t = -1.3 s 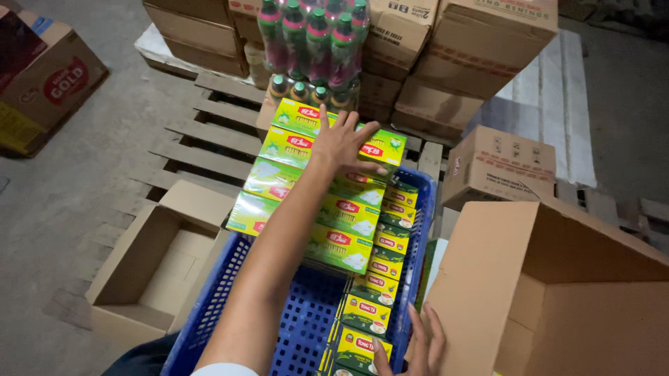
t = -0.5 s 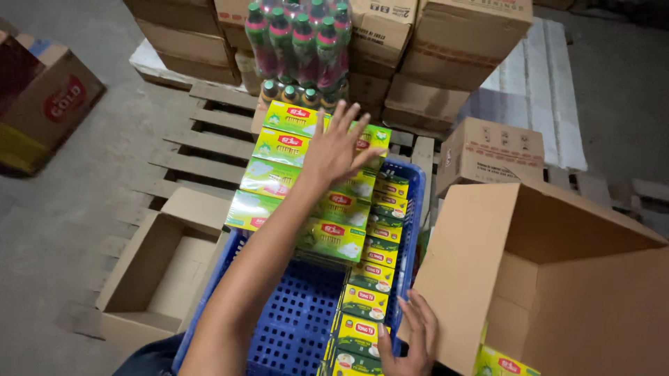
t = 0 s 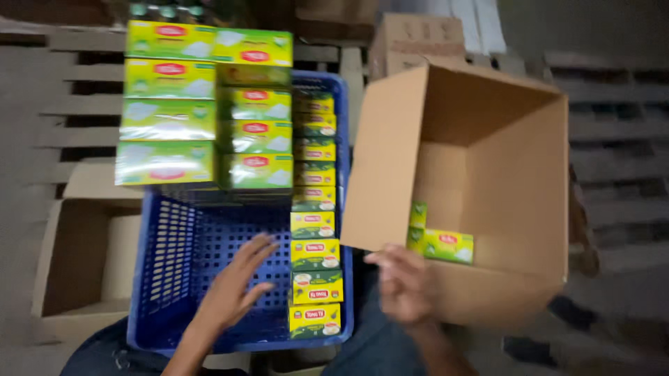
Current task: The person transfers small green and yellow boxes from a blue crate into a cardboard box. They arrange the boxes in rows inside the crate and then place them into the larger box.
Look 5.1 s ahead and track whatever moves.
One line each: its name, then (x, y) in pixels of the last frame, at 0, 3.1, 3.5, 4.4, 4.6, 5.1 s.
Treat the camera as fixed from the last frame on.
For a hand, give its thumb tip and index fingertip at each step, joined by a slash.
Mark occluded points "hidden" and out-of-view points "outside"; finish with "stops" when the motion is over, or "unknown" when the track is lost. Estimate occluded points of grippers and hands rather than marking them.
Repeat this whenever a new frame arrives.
green and yellow tea box: hidden (458, 210) (507, 191) (316, 271) (304, 258) (267, 104)
right hand: (390, 272)/(370, 259) (480, 202)/(470, 201) (501, 219)/(523, 177) (328, 297)/(331, 238) (312, 285)/(316, 227) (329, 246)/(340, 208)

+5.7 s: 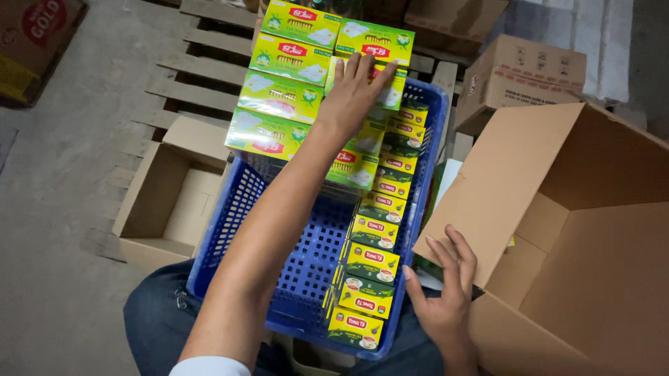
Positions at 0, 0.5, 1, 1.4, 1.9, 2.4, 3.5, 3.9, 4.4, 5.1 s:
large open cardboard box: (565, 245) (565, 245) (565, 245) (565, 245) (569, 254) (609, 269) (597, 250) (596, 254) (594, 266) (620, 269)
green and yellow tea box: (508, 235) (508, 235) (508, 235) (508, 235) (508, 235) (508, 235) (508, 235) (508, 235) (508, 235) (525, 221)
left hand: (349, 106)/(394, 62) (362, 96)/(411, 60) (414, 110)/(413, 68) (423, 116)/(428, 58) (499, 326)/(527, 296) (528, 291)/(536, 246) (523, 176)/(545, 117) (517, 192)/(517, 157) (526, 178)/(521, 166) (509, 235)/(511, 196)
right hand: (412, 269)/(430, 241) (408, 269)/(426, 240) (404, 271)/(422, 243) (469, 304)/(484, 283) outside/(584, 362) (511, 328)/(531, 343) (579, 340)/(592, 332) (534, 318)/(538, 316) (586, 258)/(588, 245) (490, 237)/(516, 214)

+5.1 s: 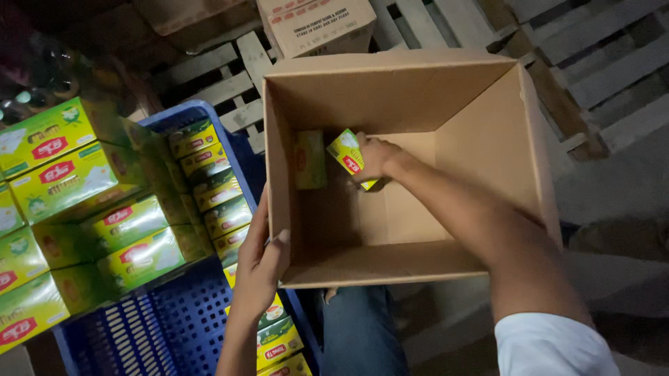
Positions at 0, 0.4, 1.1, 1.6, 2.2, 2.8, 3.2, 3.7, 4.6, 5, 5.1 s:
large open cardboard box: (408, 172) (405, 177) (379, 261) (325, 304) (322, 244) (325, 239) (322, 235) (313, 237) (360, 212) (373, 191) (381, 191)
green and yellow tea box: (354, 159) (357, 164) (339, 200) (187, 304) (112, 223) (102, 220) (92, 222) (85, 228) stops
left hand: (283, 231)/(272, 185) (281, 233)/(270, 187) (299, 290)/(222, 228) (209, 326)/(157, 278) (116, 235)/(138, 199) (113, 228)/(127, 179) (163, 211)/(116, 167) (94, 216)/(29, 175) (85, 234)/outside (292, 323)/(258, 278) (312, 301)/(272, 260)
right hand: (350, 188)/(361, 146) (362, 187)/(362, 144) (374, 240)/(351, 158) (216, 341)/(182, 282) (240, 283)/(231, 262) (244, 278)/(232, 268) (240, 282)/(234, 269) (238, 282)/(231, 269) (342, 288)/(332, 239) (443, 277)/(453, 253) (432, 282)/(454, 271)

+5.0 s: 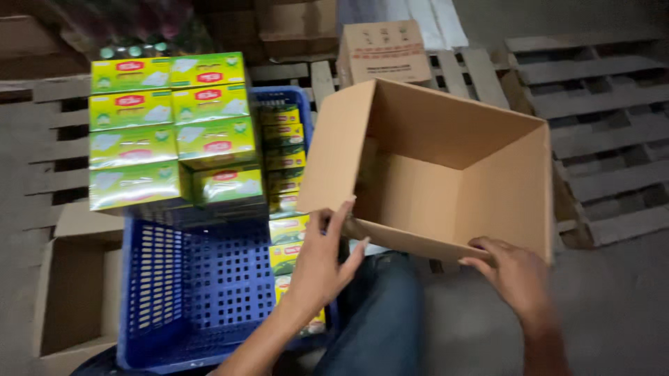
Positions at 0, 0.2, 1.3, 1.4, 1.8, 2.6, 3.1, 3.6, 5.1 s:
large open cardboard box: (434, 172) (438, 175) (474, 206) (477, 205) (485, 194) (484, 192) (487, 208) (491, 233) (473, 192)
green and yellow tea box: (366, 159) (366, 159) (366, 159) (366, 159) (454, 159) (447, 177) (464, 184) (487, 183) (207, 172)
left hand: (361, 238)/(349, 197) (376, 229)/(358, 190) (413, 172)/(397, 132) (414, 169)/(399, 132) (420, 167)/(424, 139) (414, 172)/(420, 176) (426, 170)/(429, 149) (456, 221)/(466, 140) (273, 189)/(240, 142)
right hand: (461, 262)/(471, 247) (450, 266)/(469, 261) (429, 227)/(422, 209) (440, 220)/(437, 206) (441, 187)/(445, 154) (442, 203)/(440, 174) (452, 202)/(461, 173) (479, 216)/(481, 150) (358, 254)/(359, 229)

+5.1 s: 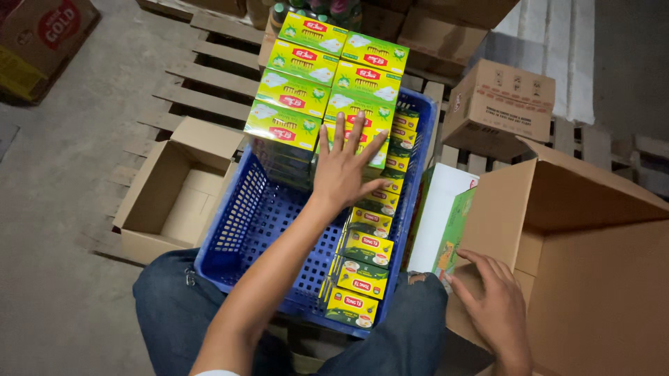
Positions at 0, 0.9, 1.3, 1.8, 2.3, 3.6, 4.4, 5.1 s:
large open cardboard box: (570, 272) (557, 261) stops
left hand: (391, 184)/(386, 131) (355, 132)/(334, 85) (283, 89)/(278, 74) (278, 98)/(274, 74) (261, 49)/(272, 47) (291, 77)/(284, 31) (309, 162)/(322, 101) (314, 196)/(282, 160)
right hand: (450, 277)/(457, 255) (424, 169)/(435, 151) (363, 139)/(391, 121) (359, 145)/(392, 129) (388, 123)/(406, 101) (376, 112)/(410, 71) (338, 169)/(353, 108) (379, 230)/(406, 201)

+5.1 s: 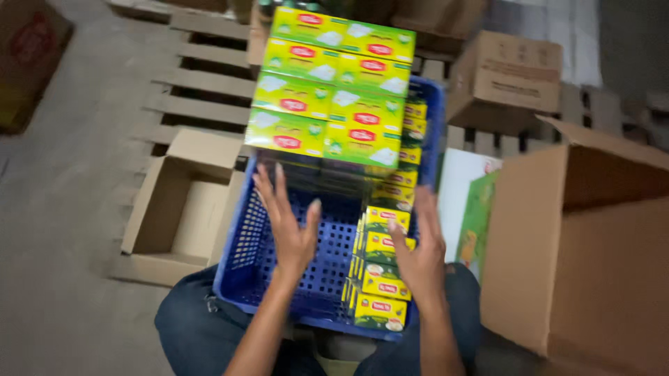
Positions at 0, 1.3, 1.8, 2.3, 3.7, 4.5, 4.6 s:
large open cardboard box: (585, 256) (652, 279) outside (207, 180) (69, 233) (105, 205) (104, 206)
left hand: (318, 201)/(278, 168) (548, 328)/(532, 250) (488, 282)/(476, 240) (239, 306)/(207, 271) (107, 294)/(55, 294) (134, 269)/(120, 272) (135, 267)/(118, 271)
right hand: (392, 226)/(416, 191) (611, 363)/(656, 359) outside (336, 342)/(339, 354) (172, 236)/(175, 222) (213, 206)/(206, 196) (213, 204)/(206, 194)

